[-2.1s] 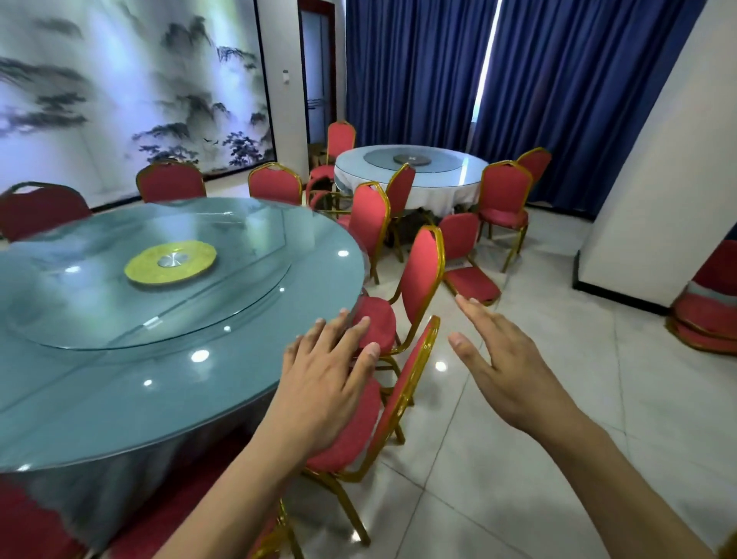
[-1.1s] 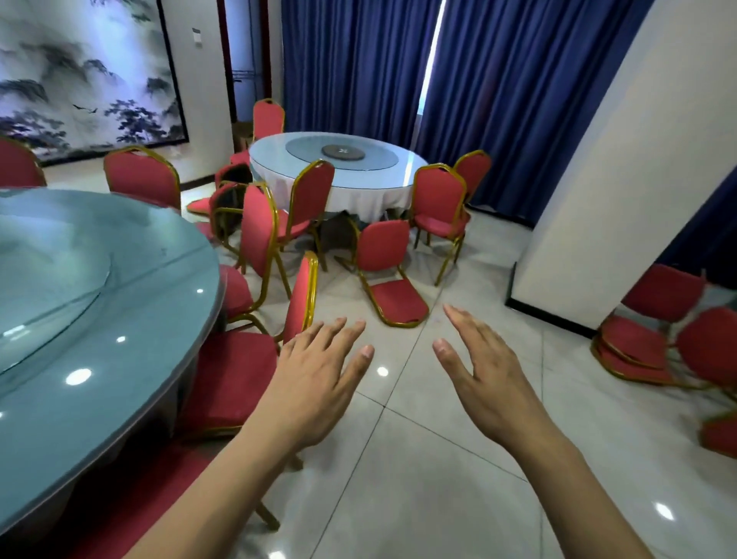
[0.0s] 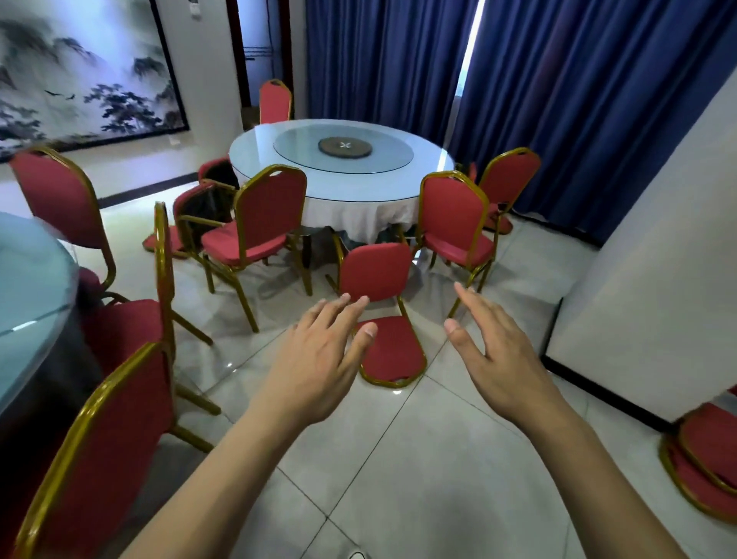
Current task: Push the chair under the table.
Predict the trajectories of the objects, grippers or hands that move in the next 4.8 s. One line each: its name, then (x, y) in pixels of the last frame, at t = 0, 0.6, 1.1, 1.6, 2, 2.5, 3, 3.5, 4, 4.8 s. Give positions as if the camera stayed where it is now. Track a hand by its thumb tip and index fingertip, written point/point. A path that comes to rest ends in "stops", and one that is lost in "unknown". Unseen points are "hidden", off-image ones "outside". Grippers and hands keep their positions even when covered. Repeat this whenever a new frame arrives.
red banquet chair with gold frame: (386, 323) (386, 323) (386, 323) (386, 323) (386, 323) (386, 323) (383, 321) (385, 318) (394, 302) (412, 271)
left hand: (374, 317)/(370, 286) (428, 219)/(417, 210) (437, 226)/(422, 216) (412, 249)/(402, 244) (402, 291)/(395, 286) (387, 335)/(378, 330) (378, 353)/(370, 344) (381, 350)/(371, 341) (388, 332)/(377, 324) (401, 276)/(389, 286)
right hand: (453, 314)/(459, 277) (480, 218)/(478, 203) (469, 222)/(465, 210) (441, 247)/(440, 236) (424, 287)/(423, 279) (412, 333)/(412, 323) (407, 346)/(410, 336) (408, 343)/(412, 332) (422, 321)/(425, 314) (437, 275)/(441, 280)

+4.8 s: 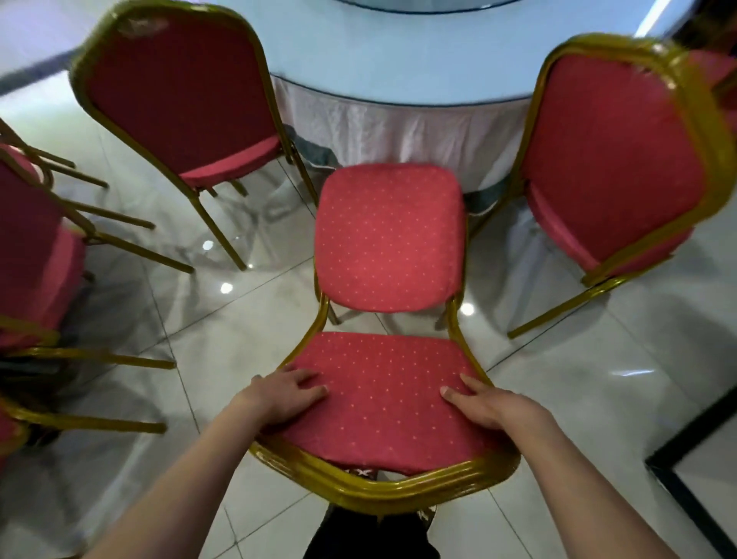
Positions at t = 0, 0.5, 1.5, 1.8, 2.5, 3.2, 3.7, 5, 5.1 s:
red banquet chair with gold frame: (388, 343) (387, 307) (374, 190) (377, 167) (379, 134) (373, 114) (372, 118) (424, 118) (424, 118)
left hand: (329, 380)/(317, 371) (322, 368)/(315, 315) (325, 174)/(316, 143) (318, 132)/(314, 110) (322, 63)/(318, 49) (318, 39)/(317, 23) (318, 33)/(315, 28) outside outside
right hand: (440, 381)/(463, 370) (493, 309)/(478, 316) (461, 168)/(475, 161) (446, 144)/(464, 131) (437, 64)/(451, 67) (425, 42)/(440, 50) (425, 40)/(445, 43) outside outside

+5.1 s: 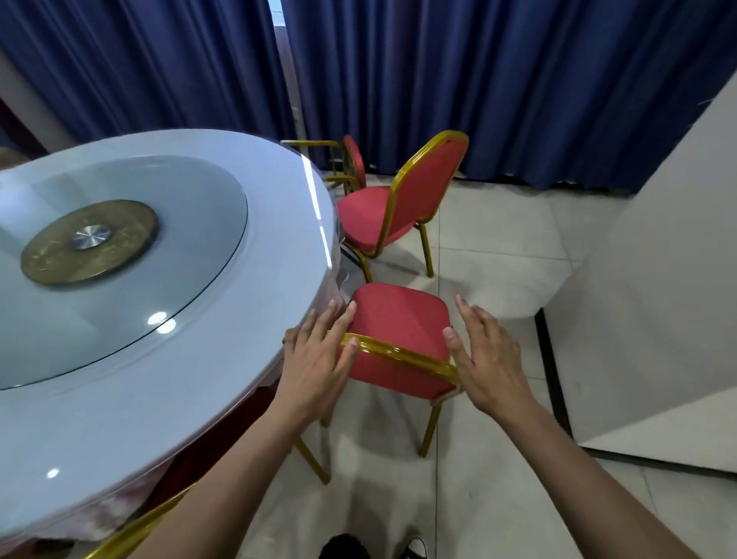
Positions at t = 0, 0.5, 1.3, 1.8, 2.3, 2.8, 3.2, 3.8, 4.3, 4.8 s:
red banquet chair with gold frame: (397, 349) (390, 352) (397, 353) (421, 373) (418, 382) (432, 385) (450, 397) (425, 376) (388, 357) (368, 344)
left hand: (354, 337)/(353, 303) (345, 331)/(350, 309) (358, 333)/(359, 315) (427, 382)/(411, 361) (451, 402)/(424, 382) (508, 406)/(474, 388) (583, 412)/(533, 400) (543, 367)/(493, 363) (467, 323)/(426, 324) (429, 289)/(392, 294)
right hand: (451, 329)/(462, 296) (425, 355)/(436, 334) (446, 363)/(454, 337) (526, 387)/(515, 353) (544, 382)/(522, 350) (580, 362)/(552, 335) (613, 346)/(580, 323) (574, 307)/(537, 291) (505, 271)/(474, 259) (462, 243)/(435, 235)

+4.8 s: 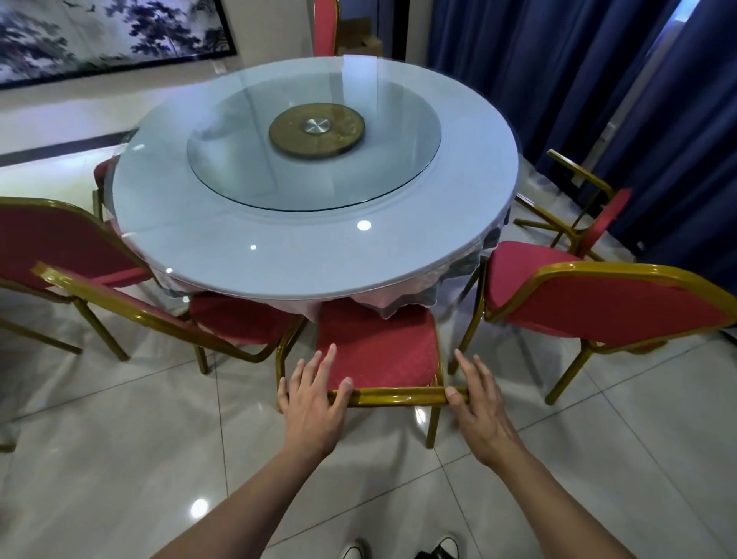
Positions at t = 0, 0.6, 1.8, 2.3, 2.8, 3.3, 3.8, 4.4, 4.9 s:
red banquet chair with gold frame: (582, 305) (582, 305) (582, 305) (582, 305) (582, 305) (574, 295) (587, 297) (596, 305) (622, 303)
left hand: (346, 376)/(333, 343) (345, 344)/(332, 319) (574, 337)/(565, 303) (671, 302)/(659, 274) (656, 235)/(643, 220) (631, 255)/(611, 247) (658, 267)/(613, 261) (700, 294)/(642, 284) outside/(683, 290)
right hand: (451, 386)/(457, 350) (446, 354)/(451, 325) outside outside outside outside/(734, 265) outside/(730, 271) outside outside

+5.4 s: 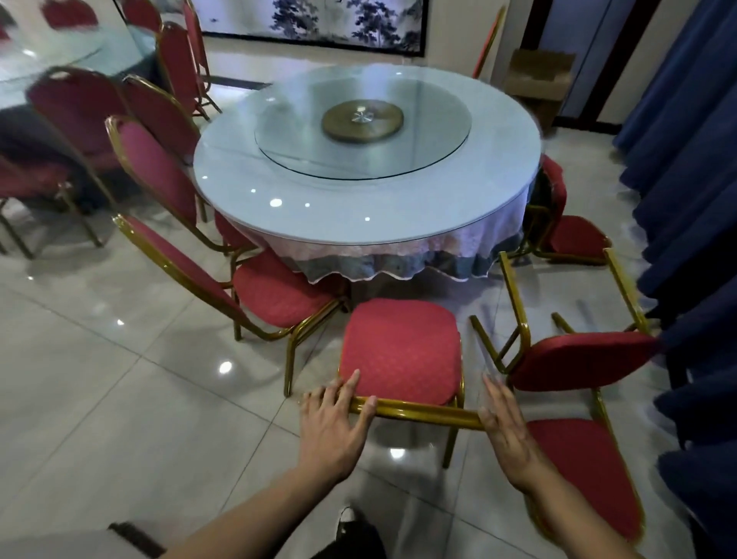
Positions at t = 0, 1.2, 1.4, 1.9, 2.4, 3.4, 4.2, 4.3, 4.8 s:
red banquet chair with gold frame: (401, 378) (407, 349) (413, 343) (409, 329) (401, 322) (380, 319) stops
left hand: (370, 399)/(356, 367) (387, 329)/(373, 305) (405, 314)/(387, 292) (397, 283)/(379, 268) (385, 274)/(369, 259) (468, 267)/(470, 247) outside/(725, 337) outside outside/(730, 337)
right hand: (480, 408)/(483, 374) (476, 336)/(482, 310) (493, 314)/(492, 294) (479, 284)/(478, 266) (470, 274)/(470, 259) (552, 290)/(563, 271) outside outside outside

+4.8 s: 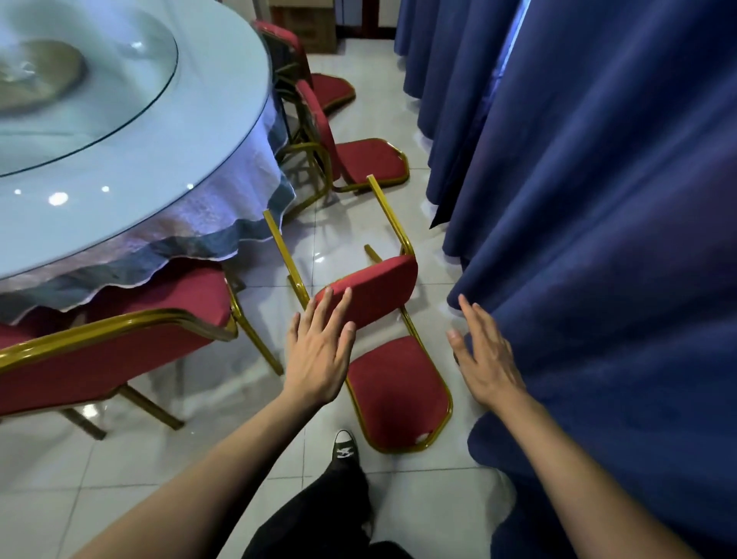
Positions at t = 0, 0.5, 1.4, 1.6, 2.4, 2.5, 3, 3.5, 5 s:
red banquet chair with gold frame: (374, 305) (374, 305) (374, 305) (374, 305) (387, 357) (388, 357) (401, 355) (425, 344) (361, 216)
left hand: (347, 323)/(346, 288) (386, 328)/(374, 302) (392, 398)/(381, 385) (386, 405)/(374, 393) (382, 409)/(367, 396) (383, 410)/(367, 397) (400, 421)/(375, 408) (422, 403)/(403, 396) (347, 239)/(339, 240)
right hand: (452, 328)/(462, 296) (467, 311)/(465, 286) (435, 375)/(434, 359) (430, 381)/(432, 365) (423, 385)/(426, 365) (424, 385)/(428, 365) (449, 380)/(450, 360) (475, 344)/(474, 332) (422, 192)/(415, 209)

